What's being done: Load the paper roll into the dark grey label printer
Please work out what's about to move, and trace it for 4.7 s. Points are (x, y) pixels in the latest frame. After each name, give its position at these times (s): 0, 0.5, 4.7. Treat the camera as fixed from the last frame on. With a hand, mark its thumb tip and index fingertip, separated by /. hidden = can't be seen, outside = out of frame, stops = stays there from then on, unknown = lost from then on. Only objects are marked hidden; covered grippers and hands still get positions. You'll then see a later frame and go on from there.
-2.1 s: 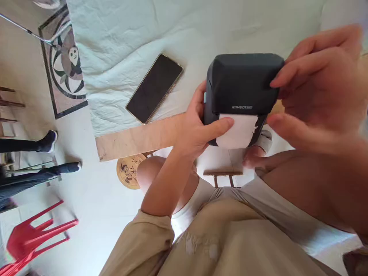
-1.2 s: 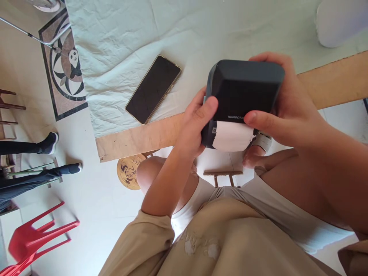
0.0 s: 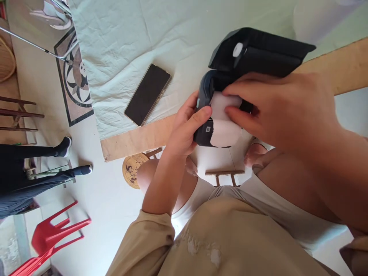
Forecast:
dark grey label printer: (230, 96) (210, 100) (215, 99)
thick white paper roll with small core: (227, 113) (301, 40) (254, 61)
thin white paper roll with wide core: (325, 15) hidden (223, 129)
left hand: (210, 98)/(215, 91) (183, 90)/(201, 98) (213, 113)/(203, 89)
right hand: (228, 108)/(229, 94) (290, 24)/(257, 45) (244, 83)/(242, 38)

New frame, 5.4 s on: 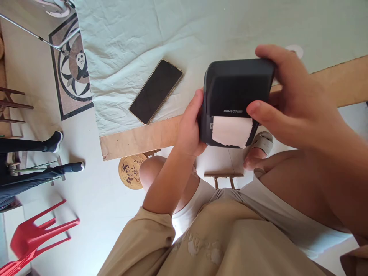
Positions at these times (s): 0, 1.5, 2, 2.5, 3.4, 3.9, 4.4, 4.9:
thick white paper roll with small core: (294, 52) (294, 52) (294, 52) (294, 52) (262, 82) (243, 100) (242, 116) (239, 130)
thin white paper roll with wide core: (231, 131) hidden hidden (326, 53) stops
left hand: (200, 81)/(224, 93) (226, 96)/(222, 87) (228, 91)/(225, 86) (214, 93)/(219, 87) (224, 88)/(223, 83) (225, 87)/(226, 79) (238, 113)/(219, 80) (234, 119)/(216, 74)

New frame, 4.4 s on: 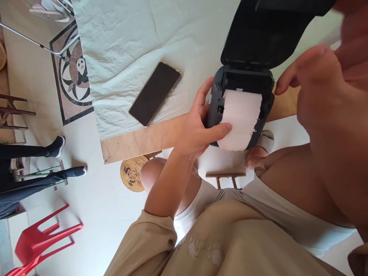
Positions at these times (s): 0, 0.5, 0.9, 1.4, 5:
dark grey label printer: (241, 100) (236, 96) (238, 100) (237, 100) (228, 96)
thick white paper roll with small core: (240, 115) (238, 129) (235, 134) (230, 134) (280, 59)
left hand: (237, 112)/(217, 80) (233, 118)/(214, 73) (225, 96)/(225, 87) (221, 93)/(221, 82) (187, 87)/(213, 92)
right hand: (307, 45)/(299, 15) (252, 107)/(250, 102) (247, 111)/(241, 67) (238, 120)/(241, 69) unknown

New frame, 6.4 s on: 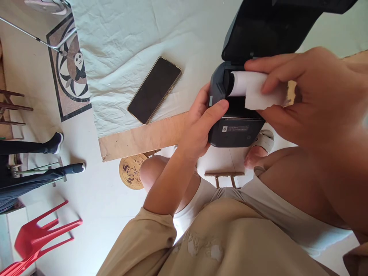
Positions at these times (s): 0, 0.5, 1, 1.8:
dark grey label printer: (239, 103) (237, 91) (244, 88) (239, 95)
thin white paper roll with wide core: (255, 87) (239, 106) (241, 115) (235, 132)
left hand: (225, 94)/(228, 82) (229, 98)/(225, 86) (234, 123)/(223, 87) (215, 99)/(221, 75)
right hand: (264, 99)/(257, 92) (237, 134)/(244, 125) (270, 97)/(274, 73) (249, 108)/(247, 62)

